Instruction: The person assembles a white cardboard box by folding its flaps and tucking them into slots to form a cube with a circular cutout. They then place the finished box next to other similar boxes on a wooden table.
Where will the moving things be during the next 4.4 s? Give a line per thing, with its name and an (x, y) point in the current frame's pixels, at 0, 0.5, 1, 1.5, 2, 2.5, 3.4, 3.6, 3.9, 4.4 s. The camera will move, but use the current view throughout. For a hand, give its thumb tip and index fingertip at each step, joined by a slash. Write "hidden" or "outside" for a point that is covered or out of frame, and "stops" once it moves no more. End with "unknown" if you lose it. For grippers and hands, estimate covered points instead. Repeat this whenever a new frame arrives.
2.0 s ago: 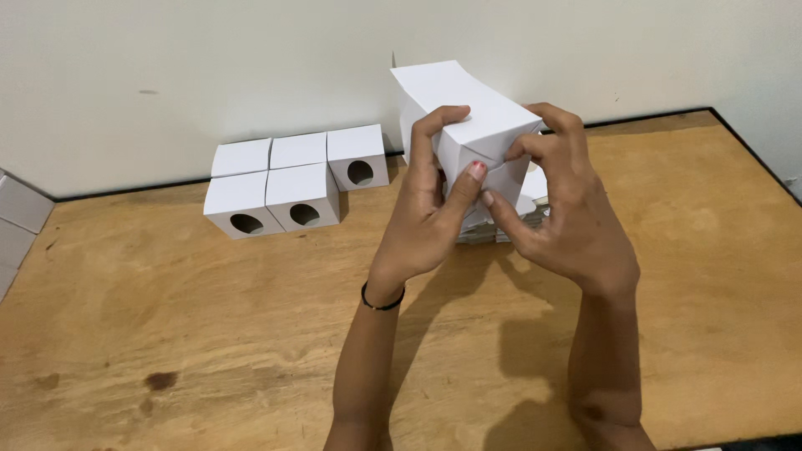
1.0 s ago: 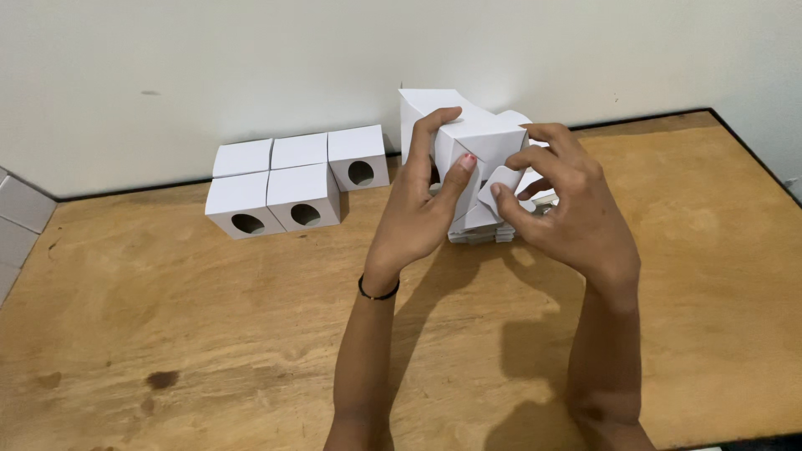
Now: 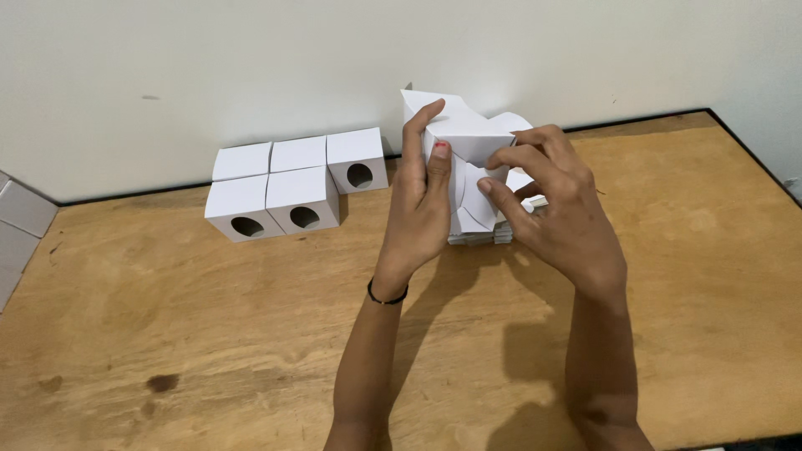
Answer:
white cardboard box with round cutout: (460, 153) (456, 151) (457, 145) (463, 136) (484, 115) (509, 125) (449, 111) (447, 111) (446, 109) (473, 122)
left hand: (439, 141)/(444, 105) (428, 139)/(442, 110) (458, 150)/(434, 101) (478, 169)/(411, 81) (489, 179)/(414, 83) (494, 210)/(412, 87) (441, 155)/(421, 105) (445, 163)/(408, 92) (436, 148)/(424, 99) (454, 152)/(457, 116)
right hand: (485, 182)/(491, 168) (482, 173)/(470, 159) (473, 162)/(490, 125) (484, 154)/(507, 113) (545, 127)/(482, 129) (538, 168)/(540, 99) (504, 150)/(509, 142) (501, 155)/(514, 147) (505, 146)/(513, 135) (527, 161)/(531, 149)

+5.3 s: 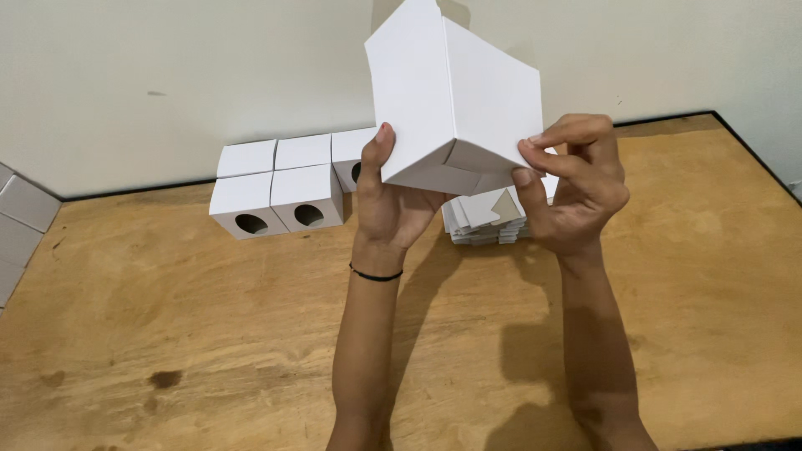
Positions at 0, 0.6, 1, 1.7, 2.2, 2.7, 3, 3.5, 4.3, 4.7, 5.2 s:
white cardboard box with round cutout: (457, 110) (449, 111) (473, 152) (486, 208) (482, 195) (479, 205) (487, 190) (478, 182) (471, 175) stops
left hand: (377, 127)/(434, 105) (417, 155)/(432, 103) (483, 215)/(398, 86) (484, 225)/(412, 82) (492, 210)/(399, 74) (476, 200)/(387, 76) (480, 216)/(419, 96) (490, 224)/(437, 104) (478, 218)/(425, 106) (470, 215)/(414, 102) (458, 220)/(416, 107)
right hand: (517, 165)/(519, 146) (546, 156)/(535, 134) (519, 163)/(535, 120) (508, 177)/(499, 175) (518, 166)/(505, 165) (491, 200)/(482, 206) (501, 182)/(508, 198) (481, 189)/(487, 189) (489, 177)/(491, 177) (497, 175)/(505, 179) (513, 175)/(511, 188)

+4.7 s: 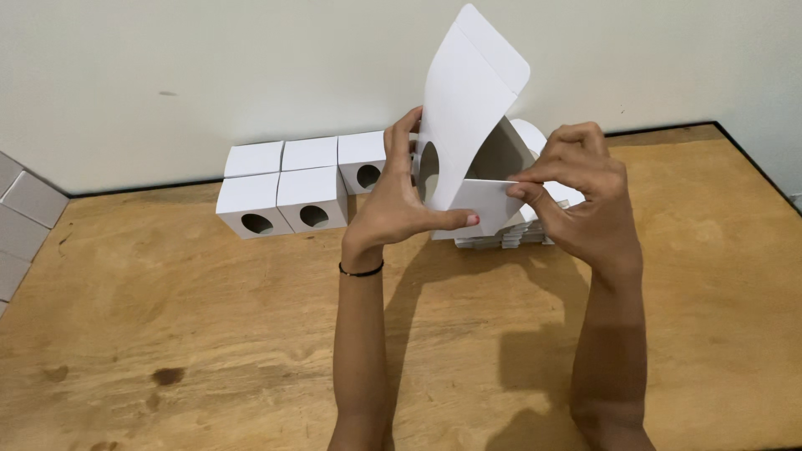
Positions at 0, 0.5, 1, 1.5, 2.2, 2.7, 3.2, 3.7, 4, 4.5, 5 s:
white cardboard box with round cutout: (474, 175) (474, 181) (482, 195) (487, 199) (484, 211) (485, 234) (476, 237) (474, 244) (474, 247) (464, 237) (460, 239)
left hand: (477, 219)/(424, 107) (466, 224)/(425, 112) (475, 240)/(448, 120) (487, 256)/(464, 128) (460, 253)/(458, 129) (435, 277)/(480, 153) (431, 283)/(481, 153) (437, 280)/(481, 181) (444, 258)/(490, 181) (429, 223)/(471, 172) (418, 240)/(460, 168)
right hand: (504, 181)/(513, 185) (521, 181)/(518, 194) (476, 223)/(483, 198) (476, 212)/(482, 217) (486, 229)/(495, 194) (542, 156)/(532, 165) (522, 180)/(520, 165) (515, 206)/(516, 189) (491, 198)/(519, 213) (484, 196)/(529, 223) (503, 185)/(524, 233)

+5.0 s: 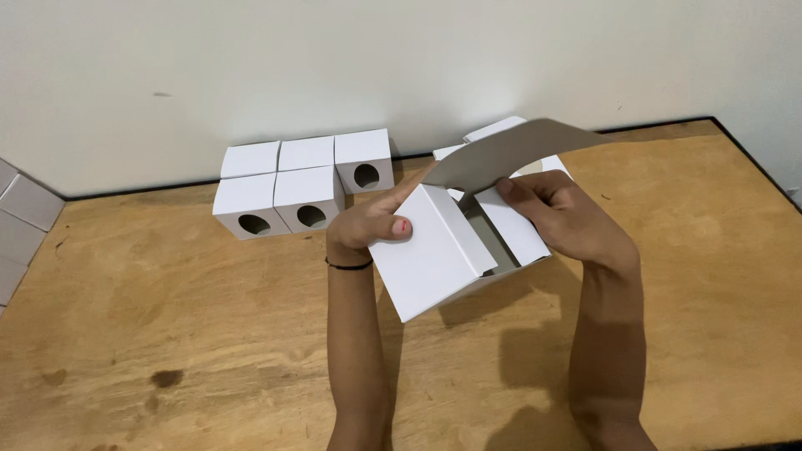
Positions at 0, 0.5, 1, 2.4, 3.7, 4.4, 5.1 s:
white cardboard box with round cutout: (459, 238) (459, 235) (459, 231) (446, 219) (451, 214) (480, 208) (495, 195)
left hand: (417, 240)/(458, 168) (408, 234)/(455, 161) (402, 230)/(449, 161) (403, 215)/(433, 135) (418, 221)/(454, 145) (415, 165)/(471, 153) (463, 208)/(443, 149)
right hand: (501, 184)/(522, 232) (515, 200)/(530, 231) (519, 204)/(538, 230) (525, 201)/(542, 223) (524, 202)/(528, 218) (541, 223)/(530, 162) (538, 210)/(543, 142)

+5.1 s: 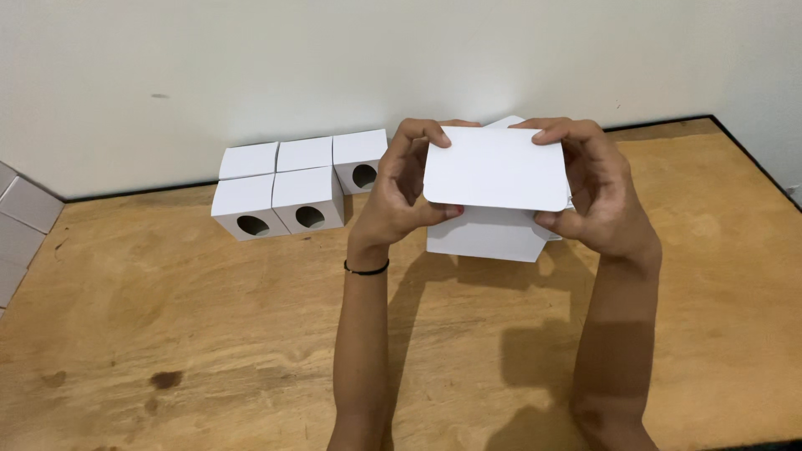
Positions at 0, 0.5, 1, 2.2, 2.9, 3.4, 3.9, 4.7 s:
left hand: (462, 207)/(442, 148) (424, 144)/(459, 136) (439, 176)/(453, 139) (468, 218)/(482, 185) (499, 217)/(498, 206) (502, 212)/(500, 208) (488, 208)/(495, 198) (451, 180)/(466, 189)
right hand: (537, 209)/(542, 140) (516, 219)/(538, 154) (523, 269)/(540, 176) (528, 219)/(530, 185) (520, 214)/(524, 207) (512, 207)/(521, 211) (509, 202)/(518, 203) (548, 176)/(533, 179)

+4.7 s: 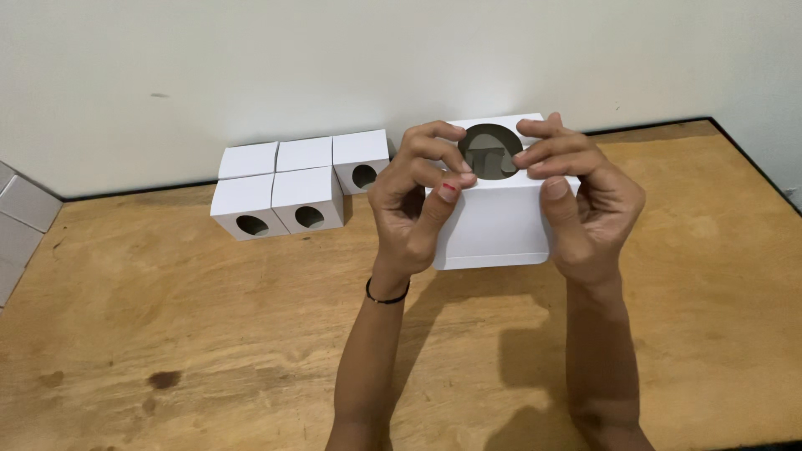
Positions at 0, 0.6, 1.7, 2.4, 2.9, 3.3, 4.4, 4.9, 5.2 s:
white cardboard box with round cutout: (496, 192) (493, 188) (493, 194) (493, 201) (479, 202) (480, 208) (500, 198) (507, 203) (505, 203)
left hand: (452, 181)/(468, 190) (436, 166)/(444, 187) (497, 194)/(495, 191) (470, 170)/(489, 178) (436, 132)/(460, 149) (440, 136)/(466, 150) (478, 172)/(478, 144) (478, 167)/(482, 147) (450, 177)/(479, 146)
right hand: (550, 177)/(534, 180) (576, 157)/(543, 176) (505, 184)/(513, 190) (557, 158)/(511, 171) (500, 250)/(519, 121) (493, 263)/(505, 149) (544, 168)/(518, 147) (533, 173)/(528, 157) (525, 166)/(522, 149)

